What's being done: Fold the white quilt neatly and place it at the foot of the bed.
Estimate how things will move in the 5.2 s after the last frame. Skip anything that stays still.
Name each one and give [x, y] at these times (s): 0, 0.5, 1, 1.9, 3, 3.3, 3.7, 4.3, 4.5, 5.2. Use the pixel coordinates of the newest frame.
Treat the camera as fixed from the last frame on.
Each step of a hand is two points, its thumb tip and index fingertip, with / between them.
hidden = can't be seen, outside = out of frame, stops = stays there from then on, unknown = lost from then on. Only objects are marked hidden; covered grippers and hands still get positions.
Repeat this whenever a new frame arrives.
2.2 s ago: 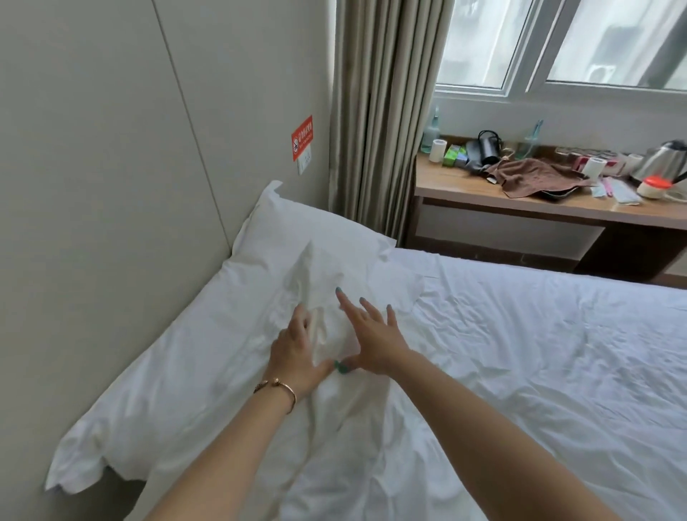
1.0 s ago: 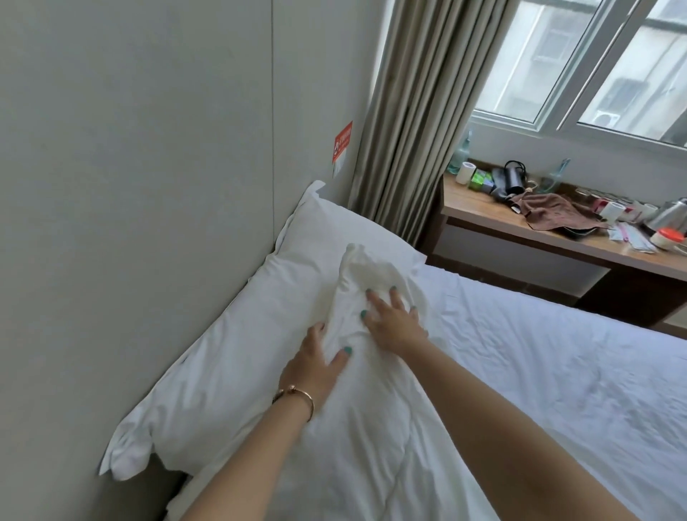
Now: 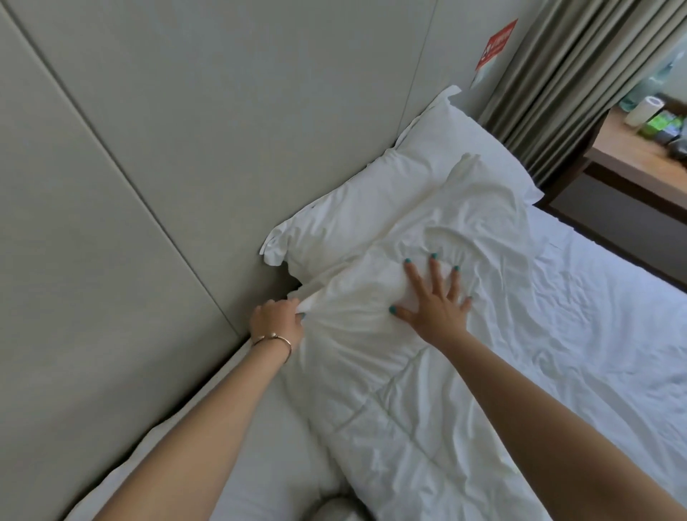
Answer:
white quilt: [472, 414] [474, 468] [474, 468] [548, 489] [522, 472] [507, 466] [519, 481] [528, 483] stops
left hand: [297, 312]/[294, 309] [478, 366]/[499, 337] outside outside outside outside outside outside outside outside
right hand: [390, 306]/[410, 259] [505, 397]/[519, 358] outside outside outside outside outside outside outside outside

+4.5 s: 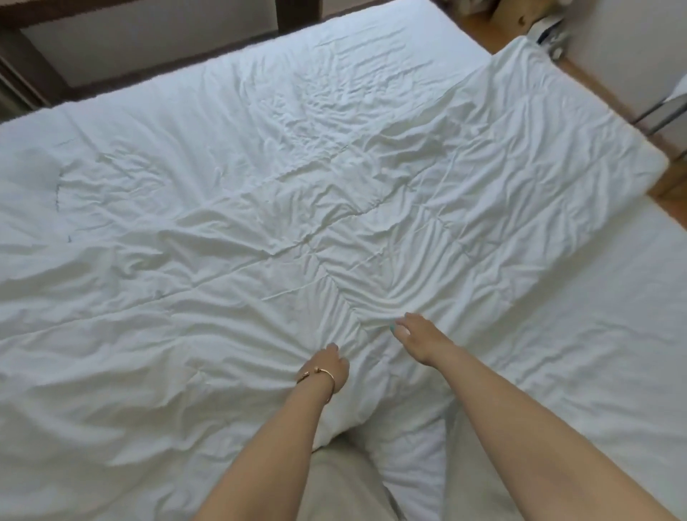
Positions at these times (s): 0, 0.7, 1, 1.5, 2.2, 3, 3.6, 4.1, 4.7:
white quilt: [322, 274] [322, 274] [322, 274] [322, 274] [322, 274] [432, 192] [430, 195] [427, 196] [427, 220]
left hand: [341, 356]/[334, 348] [467, 296]/[443, 287] [485, 267]/[456, 257] [473, 257]/[446, 246] [465, 172]/[442, 155] [404, 116]/[401, 112] [425, 128]/[420, 116] [439, 128]/[408, 122] [470, 200]/[444, 192]
right hand: [393, 327]/[393, 331] [498, 289]/[493, 278] [522, 254]/[520, 247] [506, 242]/[510, 232] [513, 171]/[516, 151] [449, 90]/[444, 90] [427, 119]/[416, 111] [444, 114]/[436, 104] [469, 158]/[464, 143]

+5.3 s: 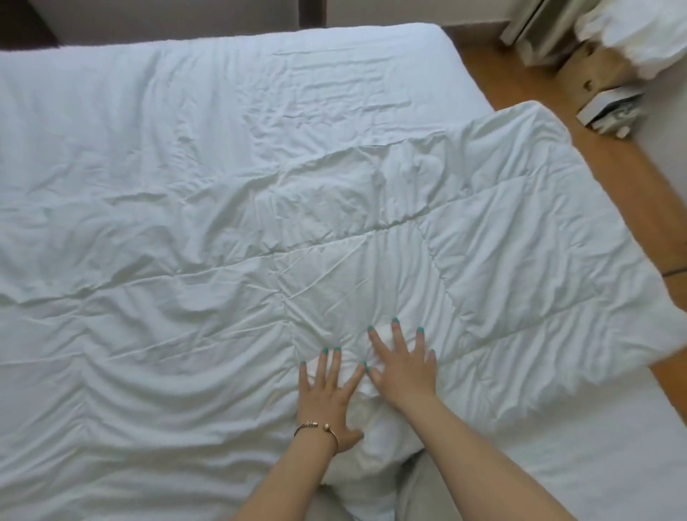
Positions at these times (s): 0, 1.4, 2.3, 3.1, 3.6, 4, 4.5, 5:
white quilt: [290, 317] [480, 248] [473, 235] [502, 239] [525, 232] [365, 285] [192, 322] [198, 323]
left hand: [363, 426]/[363, 359] [565, 259]/[541, 214] [538, 262]/[527, 213] [541, 262]/[524, 213] [527, 238]/[517, 213] [418, 247]/[421, 218] [279, 320]/[287, 298] [300, 252]/[244, 226]
right hand: [367, 363]/[372, 326] [571, 240]/[575, 220] [580, 220]/[573, 216] [606, 207]/[653, 183] [617, 203]/[667, 144] [490, 242]/[500, 152] [310, 317]/[301, 251] [315, 321]/[332, 269]

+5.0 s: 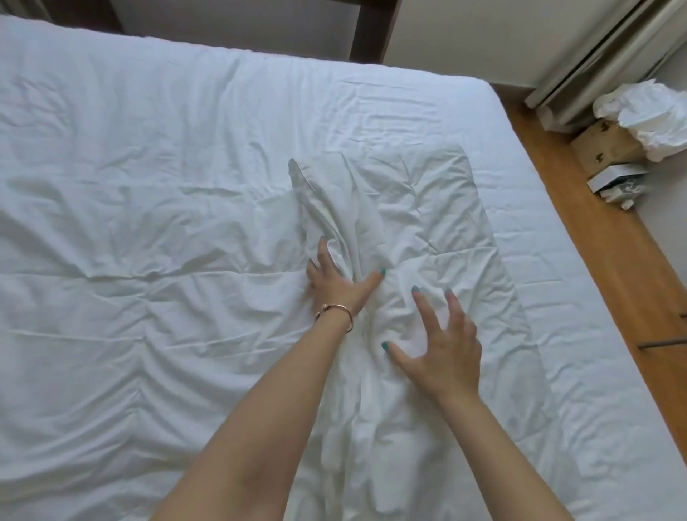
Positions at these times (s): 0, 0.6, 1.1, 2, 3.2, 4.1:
white quilt: [279, 328] [257, 327] [243, 342] [259, 339] [268, 343] [221, 346]
left hand: [378, 272]/[324, 239] [340, 299]/[335, 289] [314, 322]/[315, 330] [306, 226]/[294, 236] [315, 235]/[311, 235] [337, 386]/[312, 347]
right hand: [389, 342]/[412, 294] [356, 339]/[367, 303] [363, 360]/[374, 321] [350, 363]/[354, 323] [339, 346]/[344, 305] [355, 394]/[362, 351]

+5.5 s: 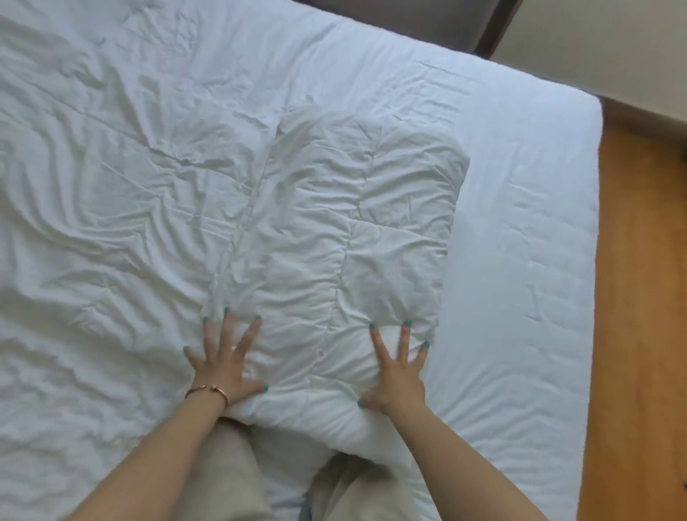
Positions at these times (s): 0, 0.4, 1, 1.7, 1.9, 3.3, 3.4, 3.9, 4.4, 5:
white quilt: [225, 236] [225, 236] [225, 236] [225, 236] [225, 236] outside outside outside [11, 134] [180, 230]
left hand: [271, 389]/[254, 316] [265, 377]/[276, 305] [169, 323]/[164, 330] [133, 329]/[136, 332] [119, 323]/[122, 327] outside outside outside outside [76, 193]/[87, 164]
right hand: [361, 403]/[376, 325] [353, 386]/[374, 317] [243, 343]/[251, 347] [202, 359]/[227, 355] [177, 335]/[201, 337] outside outside outside outside [70, 186]/[131, 184]

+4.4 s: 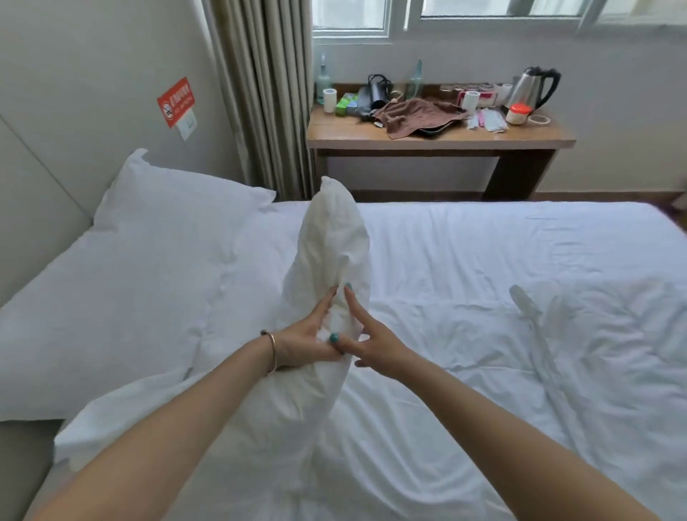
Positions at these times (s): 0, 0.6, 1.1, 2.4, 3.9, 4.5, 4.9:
white quilt: [381, 408] [535, 450] [518, 444] [531, 432] [568, 425] [578, 433] [605, 478]
left hand: [342, 355]/[338, 288] [478, 451]/[453, 413] [480, 491]/[460, 444] [619, 430]/[577, 384] outside/[664, 450] [680, 493]/[657, 444] [556, 456]/[571, 411]
right hand: [329, 334]/[344, 282] [492, 448]/[497, 417] [485, 481]/[496, 415] [647, 515]/[625, 451] outside outside outside

